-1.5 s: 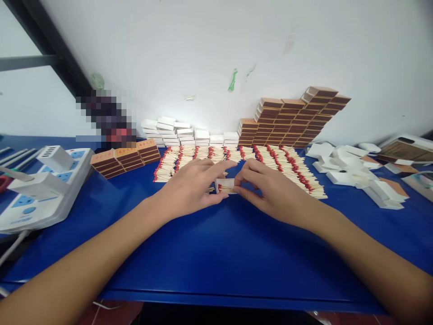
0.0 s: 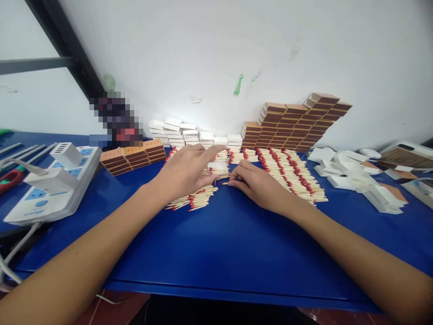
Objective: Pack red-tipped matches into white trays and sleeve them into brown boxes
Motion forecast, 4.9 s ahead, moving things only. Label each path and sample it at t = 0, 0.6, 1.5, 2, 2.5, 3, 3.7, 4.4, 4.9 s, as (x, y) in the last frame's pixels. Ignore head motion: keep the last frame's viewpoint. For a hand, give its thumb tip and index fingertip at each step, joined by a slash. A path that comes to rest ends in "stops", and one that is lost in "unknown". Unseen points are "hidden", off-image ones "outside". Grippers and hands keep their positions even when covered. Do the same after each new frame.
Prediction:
white matchbox tray: (217, 168) (227, 180) (213, 162) (214, 163) (213, 164) (214, 164) (213, 164) (213, 165) (219, 172)
small bunch of red-tipped matches: hidden hidden (218, 179) (221, 179) (229, 181) stops
left hand: (217, 176)/(223, 150) (228, 187)/(238, 162) (210, 168)/(218, 142) (211, 169)/(220, 144) (211, 171)/(219, 145) (211, 171)/(218, 144) (211, 170)/(219, 145) (211, 170)/(219, 145) (218, 179)/(226, 155)
right hand: (232, 181)/(233, 184) (233, 179)/(234, 180) (226, 182)/(218, 183) (228, 181)/(226, 185) (243, 178)/(233, 177) (241, 179)/(241, 182) (247, 179)/(248, 183) (241, 183)/(241, 188) (242, 178)/(243, 185)

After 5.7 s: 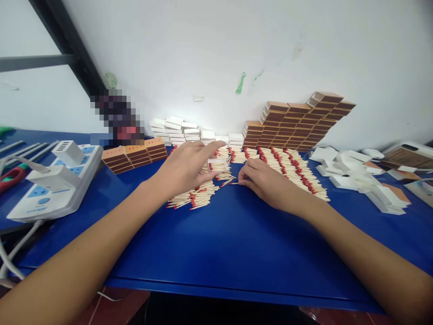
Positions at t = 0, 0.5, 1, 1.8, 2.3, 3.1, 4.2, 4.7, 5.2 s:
white matchbox tray: (217, 165) (217, 166) (218, 168) (224, 175) (215, 163) (217, 164) (217, 166) (218, 167) (224, 178)
left hand: (215, 172)/(224, 145) (215, 172)/(224, 146) (216, 175)/(224, 150) (224, 182)/(233, 157) (214, 169)/(220, 143) (214, 171)/(223, 146) (215, 172)/(223, 146) (215, 174)/(224, 149) (224, 183)/(233, 158)
right hand: (241, 180)/(242, 185) (233, 182)/(233, 188) (235, 181)/(237, 187) (235, 176)/(234, 178) (236, 179)/(232, 181) (232, 180)/(229, 183) (233, 182)/(233, 185) (233, 184)/(235, 188) (237, 176)/(239, 179)

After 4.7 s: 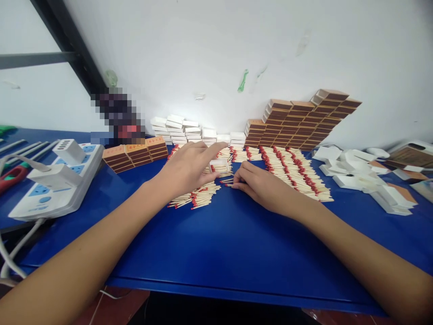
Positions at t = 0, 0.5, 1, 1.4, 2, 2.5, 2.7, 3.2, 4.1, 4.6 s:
white matchbox tray: (219, 166) (226, 176) (220, 166) (220, 167) (225, 172) (217, 162) (217, 163) (217, 163) (219, 166) (225, 173)
small bunch of red-tipped matches: hidden hidden (228, 181) (228, 183) (228, 172) hidden hidden hidden hidden hidden
left hand: (216, 173)/(226, 147) (226, 182)/(235, 157) (219, 173)/(227, 145) (217, 174)/(226, 148) (224, 179)/(233, 152) (213, 169)/(222, 142) (214, 169)/(223, 143) (214, 168)/(223, 143) (216, 173)/(225, 147) (223, 179)/(232, 153)
right hand: (234, 183)/(237, 187) (239, 174)/(241, 178) (237, 172)/(237, 174) (234, 180)/(235, 184) (240, 170)/(239, 173) (238, 175)/(239, 179) (234, 178)/(233, 181) (231, 178)/(226, 178) (236, 174)/(235, 178) (236, 170)/(233, 172)

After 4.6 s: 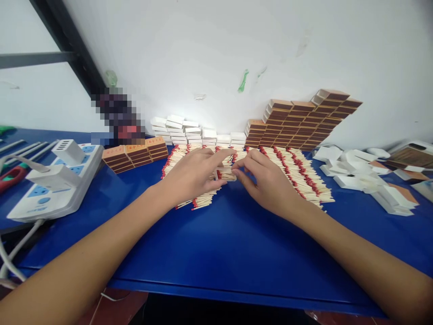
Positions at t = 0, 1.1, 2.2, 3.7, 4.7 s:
white matchbox tray: (226, 173) (218, 164) stops
left hand: (223, 180)/(233, 153) (216, 171)/(225, 145) (215, 169)/(222, 142) (215, 171)/(223, 146) (213, 169)/(220, 141)
right hand: (236, 171)/(234, 172) (230, 180)/(231, 184) (232, 175)/(232, 175) (234, 174)/(234, 178) (230, 180)/(223, 179)

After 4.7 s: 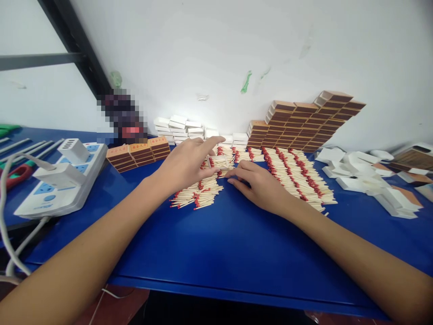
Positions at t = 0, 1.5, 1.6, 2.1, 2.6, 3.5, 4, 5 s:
white matchbox tray: (219, 162) (218, 163) (219, 164) (221, 167) (228, 177) (218, 161) (218, 161) (228, 173)
left hand: (215, 169)/(223, 141) (215, 169)/(223, 143) (216, 170)/(223, 144) (217, 174)/(225, 148) (226, 184)/(237, 157) (214, 169)/(222, 142) (214, 168)/(223, 142) (226, 180)/(235, 152)
right hand: (232, 180)/(225, 179) (234, 177)/(234, 180) (235, 177)/(235, 181) (234, 180)/(236, 183) (239, 172)/(240, 175) (233, 178)/(226, 178) (233, 178)/(228, 178) (239, 171)/(237, 174)

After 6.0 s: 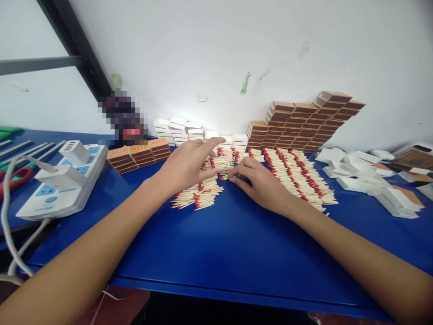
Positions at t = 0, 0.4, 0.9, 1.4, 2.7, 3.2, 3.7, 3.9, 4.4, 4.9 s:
white matchbox tray: (219, 162) (220, 163) (220, 166) (228, 175) (229, 179) (231, 180) (230, 179) (227, 172) (219, 162) (219, 163)
left hand: (216, 169)/(224, 142) (217, 170)/(224, 143) (217, 172)/(225, 147) (225, 182)/(235, 157) (232, 185)/(239, 158) (232, 187)/(240, 161) (231, 186)/(241, 160) (227, 180)/(235, 152) (215, 169)/(222, 141) (215, 170)/(223, 143)
right hand: (234, 178)/(229, 180) (233, 179)/(231, 182) (233, 181)/(234, 186) (237, 173)/(237, 175) (240, 178)/(241, 180) (237, 181)/(232, 178) (239, 179)/(237, 181) (241, 175)/(235, 174) (234, 180)/(223, 180) (234, 179)/(230, 183)

